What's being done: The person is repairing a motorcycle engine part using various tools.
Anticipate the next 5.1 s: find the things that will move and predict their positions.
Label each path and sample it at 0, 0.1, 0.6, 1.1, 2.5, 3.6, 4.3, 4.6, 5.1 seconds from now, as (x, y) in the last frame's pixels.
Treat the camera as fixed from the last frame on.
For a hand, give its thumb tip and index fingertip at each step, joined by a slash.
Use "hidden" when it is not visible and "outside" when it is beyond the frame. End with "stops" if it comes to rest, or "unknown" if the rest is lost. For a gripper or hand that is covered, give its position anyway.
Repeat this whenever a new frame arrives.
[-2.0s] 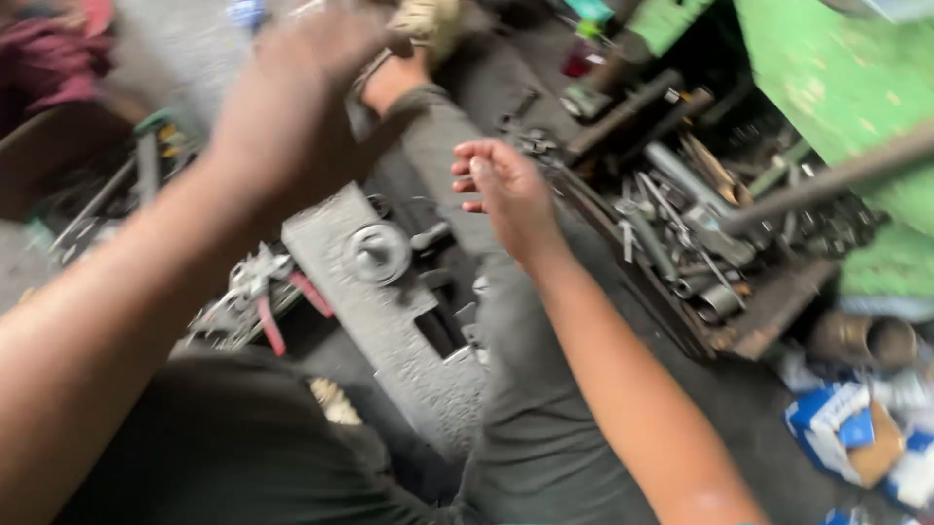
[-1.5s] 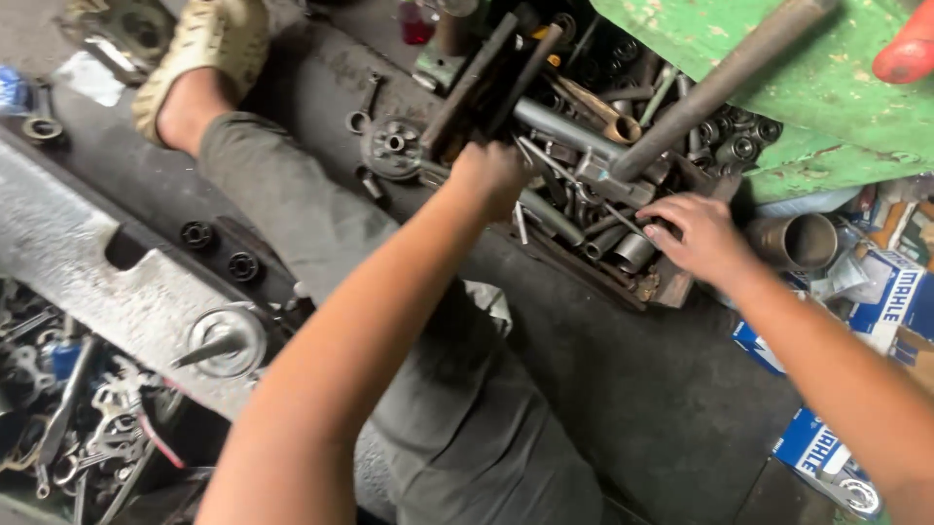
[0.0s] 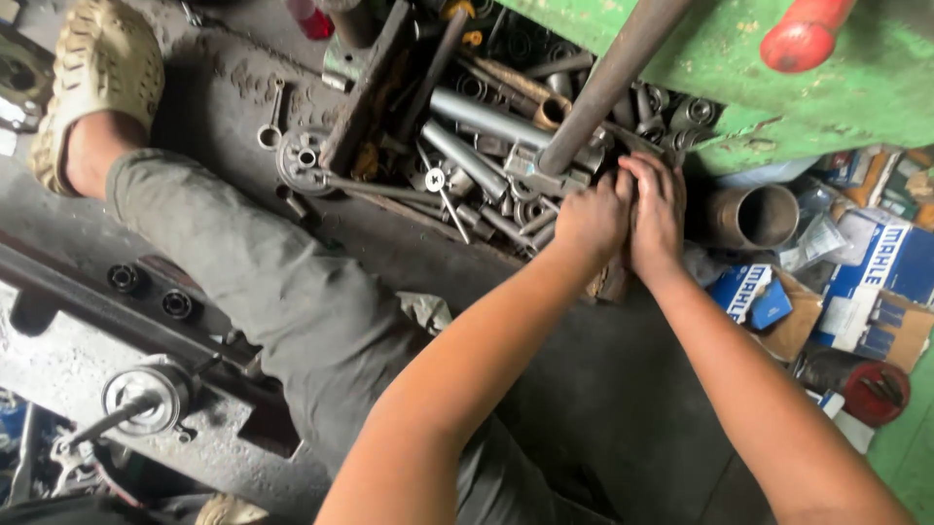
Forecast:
small steel sledge hammer: hidden hidden hidden hidden (306, 337) outside (34, 302) (21, 313) outside
steel punch rod: hidden hidden hidden hidden outside outside outside outside (12, 351)
left hand: (624, 199)/(622, 164) (623, 199)/(619, 164) (597, 201)/(590, 200) (613, 158)/(597, 130) outside outside/(29, 361) outside/(28, 364) (3, 333)/(45, 356) (32, 338)/(59, 360)
right hand: (630, 188)/(626, 160) (626, 191)/(625, 158) (616, 191)/(596, 165) (625, 169)/(613, 141) (305, 355)/(312, 335) outside outside/(33, 300) outside/(23, 309) outside

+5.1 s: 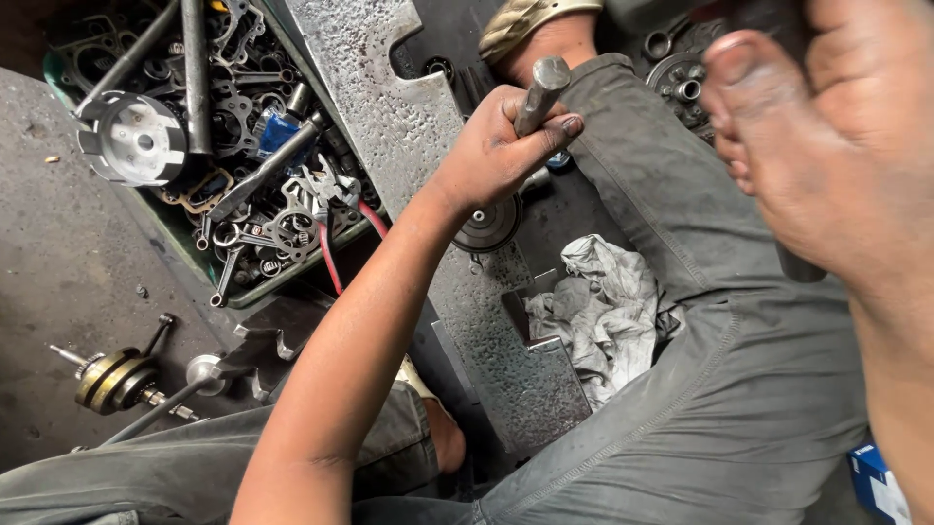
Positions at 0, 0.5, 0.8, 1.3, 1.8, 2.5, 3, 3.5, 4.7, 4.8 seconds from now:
small steel sledge hammer: (766, 88) (759, 140) (786, 105) (644, 182) (621, 193) (618, 193) (623, 188) (583, 4) (664, 170) (662, 172)
steel punch rod: (531, 114) (532, 125) (507, 84) (481, 144) (410, 158) (503, 88) (508, 89) (516, 100) (531, 103) (531, 105)
left hand: (578, 124)/(544, 150) (576, 136)/(534, 163) (558, 106)/(542, 138) (507, 168)/(479, 165) (432, 171)/(410, 171) (557, 68)/(529, 125) (560, 74)/(532, 127) (569, 94)/(531, 136) (591, 99)/(554, 148) (590, 100)/(557, 148)
right hand: (716, 39)/(721, 18) (641, 99)/(709, 57) (722, 86)/(754, 90) (632, 152)/(625, 162) (606, 159)/(597, 167) (595, 172)/(598, 179) (600, 173)/(603, 178) (622, 66)/(650, 34) (654, 141)/(642, 147) (651, 141)/(640, 148)

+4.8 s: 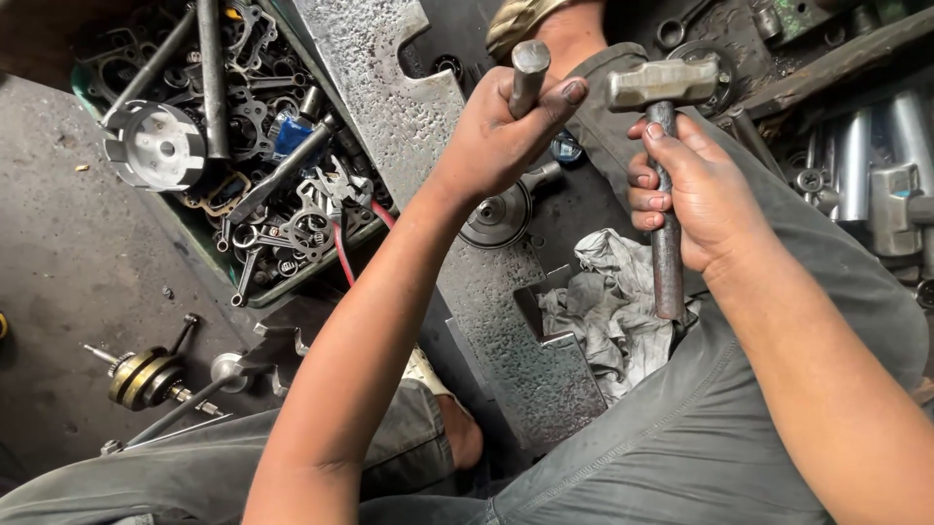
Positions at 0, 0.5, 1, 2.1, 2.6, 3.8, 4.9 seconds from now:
small steel sledge hammer: (663, 160) (795, 124) (693, 173) (637, 176) (634, 179) (623, 185) outside
steel punch rod: (522, 96) (529, 112) (517, 78) (440, 147) (458, 77) (478, 78) (465, 72)
left hand: (580, 88)/(551, 139) (586, 106)/(537, 140) (555, 64)/(532, 90) (464, 159)/(465, 157) (491, 36)/(490, 98) (522, 41)/(511, 103) (517, 50)/(494, 99)
right hand: (650, 129)/(640, 136) (764, 36)/(789, 29) (689, 129)/(676, 142) (623, 150)/(614, 159) (617, 153)/(610, 162) (605, 157)/(599, 168) (555, 20)/outside

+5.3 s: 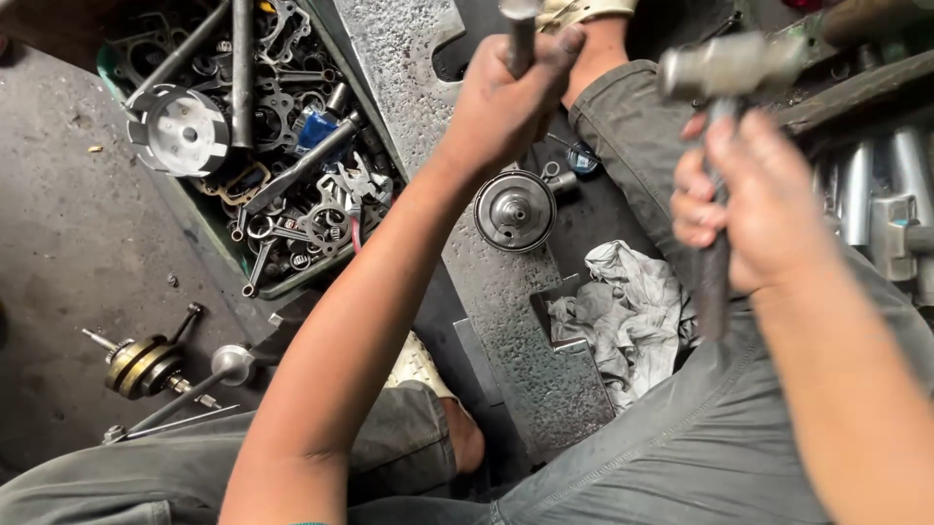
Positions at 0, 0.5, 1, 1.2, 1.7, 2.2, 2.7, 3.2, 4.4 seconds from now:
small steel sledge hammer: (721, 153) (695, 166) (674, 35) (810, 160) (692, 179) (677, 186) (669, 193) (666, 191) outside
steel punch rod: (520, 58) (556, 87) (573, 101) (545, 86) (521, 140) (481, 133) (436, 81) (506, 76) (476, 86)
left hand: (571, 34)/(546, 97) (613, 77)/(567, 126) (619, 105)/(577, 134) (601, 80)/(561, 124) (533, 154)/(528, 147) (515, 139)/(500, 152) (469, 35)/(459, 108) (547, 35)/(526, 108) (521, 61)/(516, 112)
right hand: (715, 126)/(695, 138) (684, 143)/(668, 151) (726, 77)/(715, 42) (836, 71)/(807, 77) (690, 143)/(671, 157) (669, 154)/(654, 167) (656, 160)/(644, 171) (653, 164)/(640, 172) (608, 3)/outside

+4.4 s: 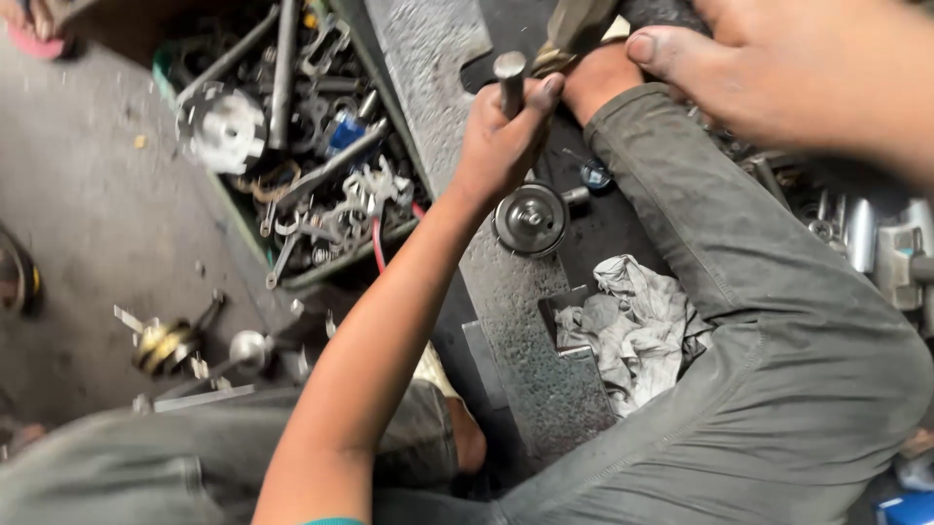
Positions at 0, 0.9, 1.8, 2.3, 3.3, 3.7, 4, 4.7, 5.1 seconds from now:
small steel sledge hammer: (635, 15) (687, 193) outside (739, 180) (786, 131) (694, 221) (694, 220) (883, 165) (830, 159)
steel punch rod: (511, 102) (521, 106) (503, 112) (537, 113) (518, 78) (557, 105) (560, 106) (583, 109) (586, 123)
left hand: (554, 81)/(545, 127) (565, 82)/(542, 136) (553, 86)/(536, 127) (583, 90)/(558, 139) (564, 47)/(547, 108) (605, 85)/(575, 135) (610, 89)/(580, 139) (631, 103)/(581, 138) (634, 120)/(587, 150)
right hand: (637, 32)/(668, 21) (675, 171)/(659, 178) (712, 42)/(732, 84) (735, 156)/(707, 164) (765, 133)/(760, 143) (682, 201)/(673, 210) (680, 200)/(672, 211) (817, 76)/(809, 76) (677, 91)/(695, 52)

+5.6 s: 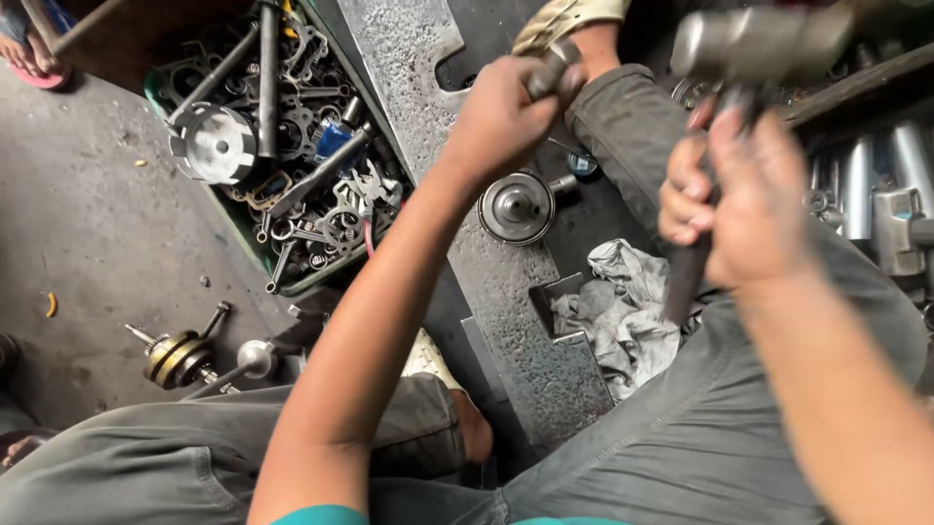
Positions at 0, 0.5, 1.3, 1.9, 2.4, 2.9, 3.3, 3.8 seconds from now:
small steel sledge hammer: (727, 139) (675, 188) (657, 200) (659, 195) (546, 12) (630, 29) (685, 174) (786, 155)
steel punch rod: (541, 82) (492, 159) (487, 102) (493, 100) (495, 106) (492, 98) (506, 95) (518, 103)
left hand: (570, 92)/(539, 106) (516, 172)/(491, 178) (522, 69)/(520, 124) (528, 67)/(522, 124) (533, 82)/(521, 124) (533, 69)/(512, 119) (546, 72)/(519, 124) (556, 82)/(532, 121)
right hand: (721, 119)/(695, 133) (671, 155)/(655, 171) (650, 169)/(635, 185) (648, 167)/(635, 183) (557, 46)/(568, 14) (606, 18)/(598, 31) (675, 152)/(657, 164) (802, 8)/(772, 44)

